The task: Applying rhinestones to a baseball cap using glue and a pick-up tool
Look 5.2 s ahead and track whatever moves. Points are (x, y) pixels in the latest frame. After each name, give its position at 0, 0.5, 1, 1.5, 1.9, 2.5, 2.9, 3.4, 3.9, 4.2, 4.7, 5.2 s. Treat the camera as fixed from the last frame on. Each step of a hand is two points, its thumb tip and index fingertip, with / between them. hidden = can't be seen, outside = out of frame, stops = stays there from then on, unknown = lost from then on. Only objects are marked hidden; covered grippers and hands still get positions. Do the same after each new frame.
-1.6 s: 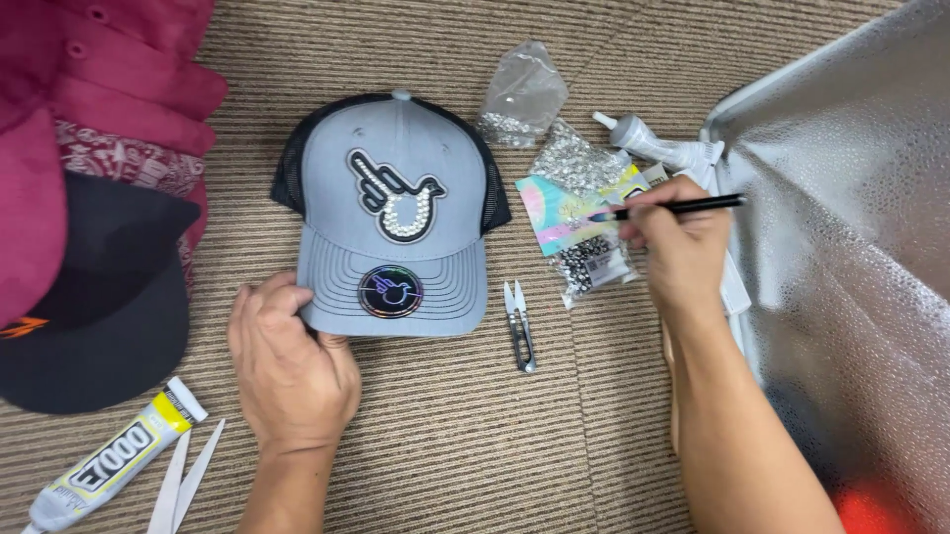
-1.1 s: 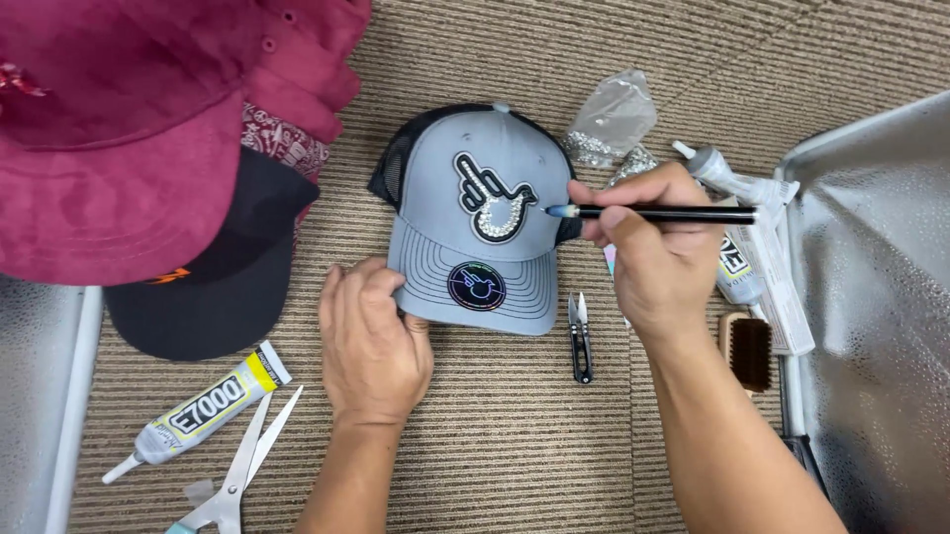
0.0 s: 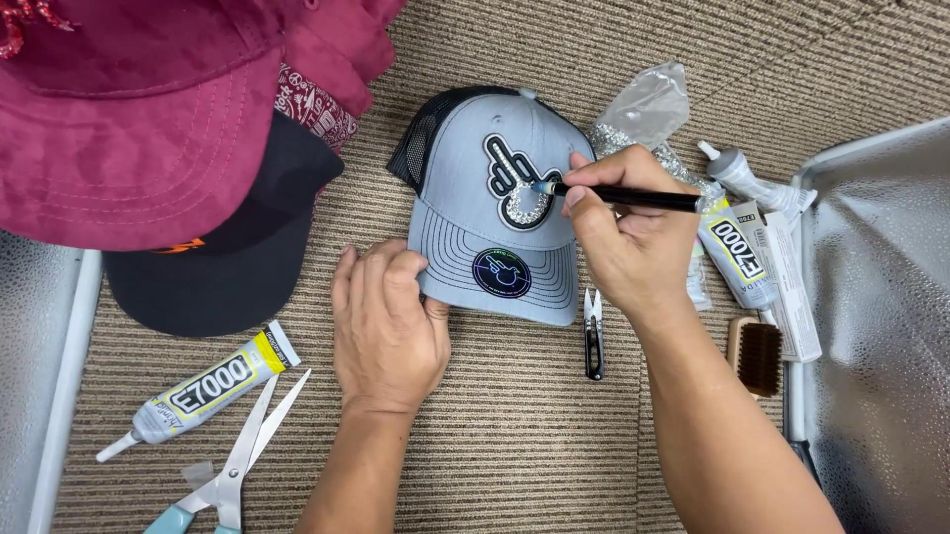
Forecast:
black rhinestone pick-up pen with blue tip: (617, 196) (619, 197) (620, 198) (768, 186) (785, 251) (756, 251) (769, 247) (830, 252) (829, 369) (804, 375) (801, 407) (741, 258)
gray and black trucker cap with bird logo: (497, 205) (496, 205) (499, 205) (506, 202) (506, 194) stops
left hand: (453, 280)/(423, 261) (454, 281)/(424, 260) (455, 278)/(426, 257) (432, 287)/(423, 254) (417, 276)/(413, 247) stops
right hand: (570, 184)/(567, 183) (572, 183)/(568, 185) (573, 181)/(569, 183) (735, 169)/(734, 166) (755, 251)/(755, 240) (732, 250)/(725, 242) (744, 243)/(741, 232) (830, 244)/(828, 219) (720, 386)/(826, 345) (709, 386)/(802, 357) (780, 386)/(770, 357) (711, 263)/(722, 237)

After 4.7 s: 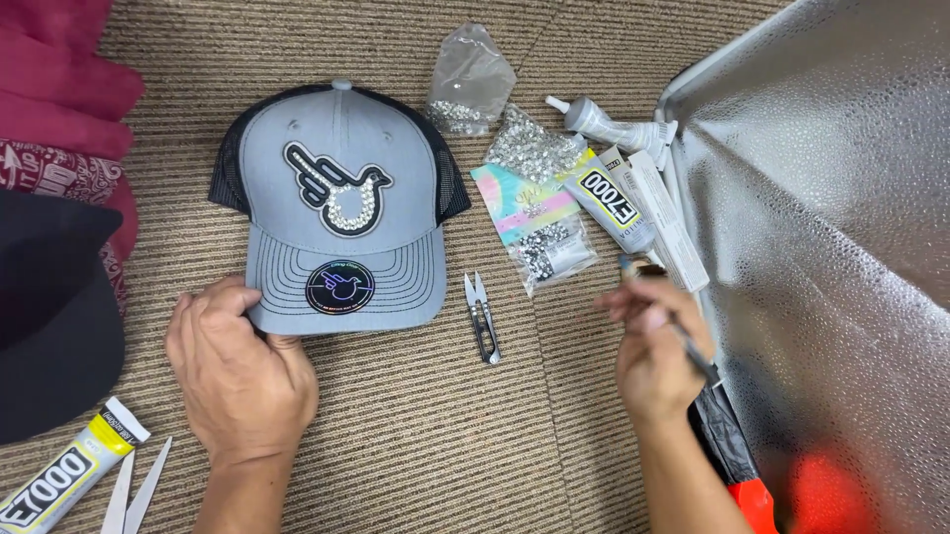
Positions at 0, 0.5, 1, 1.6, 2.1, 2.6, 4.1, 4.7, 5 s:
black rhinestone pick-up pen with blue tip: (671, 322) (584, 200) (593, 172) (543, 195) (584, 189) (589, 185) (571, 184) (606, 160) (491, 169)
gray and black trucker cap with bird logo: (343, 208) (341, 211) (341, 210) (340, 209) (342, 213) (341, 213) (338, 213) (339, 220) (337, 229)
left hand: (269, 312)/(250, 293) (264, 317)/(247, 295) (268, 320)/(250, 297) (265, 323)/(251, 297) (271, 321)/(253, 298) (270, 322)/(253, 298) (273, 317)/(254, 298) (287, 321)/(258, 306) (294, 328)/(262, 313)
right hand: (650, 309)/(631, 284) (563, 213)/(559, 186) (563, 209)/(568, 163) (526, 213)/(526, 185) (541, 207)/(562, 179) (544, 201)/(564, 174) (553, 197)/(546, 191) (578, 163)/(574, 159) (459, 177)/(457, 165)

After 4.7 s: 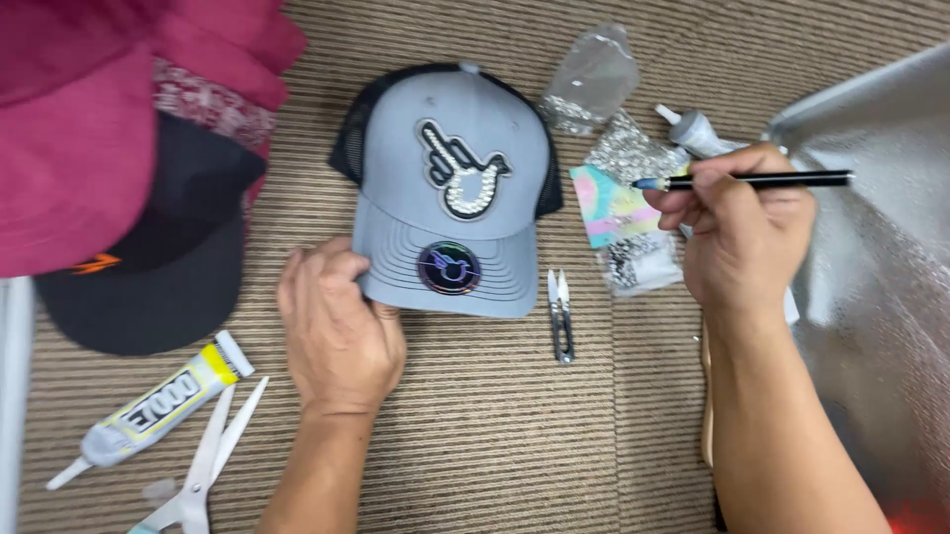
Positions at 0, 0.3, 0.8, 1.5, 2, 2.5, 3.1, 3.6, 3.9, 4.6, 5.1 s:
black rhinestone pick-up pen with blue tip: (742, 181) (630, 170) (574, 177) (580, 175) (560, 187) (563, 189) (659, 163) (624, 328) (521, 469) (487, 438) (485, 440)
left hand: (380, 281)/(362, 262) (384, 289)/(362, 269) (386, 293)/(362, 268) (402, 282)/(369, 270) (403, 282)/(371, 269) (403, 280)/(371, 267) (404, 279)/(371, 266) (372, 303)/(367, 264) (377, 296)/(370, 250) (413, 290)/(365, 240) (405, 312)/(373, 243)
right hand: (707, 178)/(706, 173) (592, 172)/(595, 159) (532, 178)/(539, 167) (535, 166)/(529, 166) (516, 177)/(516, 178) (521, 175)/(518, 178) (635, 147)/(626, 139) (586, 309)/(588, 297) (495, 467)/(489, 450) (444, 453)/(456, 413) (459, 449)/(458, 414)

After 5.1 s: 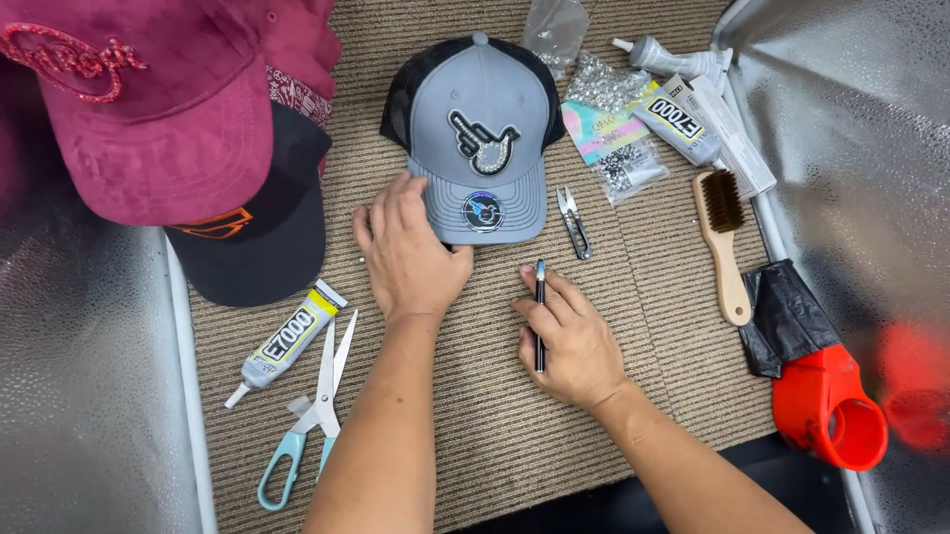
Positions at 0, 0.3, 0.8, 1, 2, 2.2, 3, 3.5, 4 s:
left hand: (458, 236)/(425, 182) (474, 248)/(431, 184) (512, 245)/(438, 189) (515, 253)/(452, 185) (499, 218)/(460, 143) (504, 215)/(462, 138) (512, 208)/(450, 125) (513, 204)/(445, 126) (510, 213)/(474, 143)

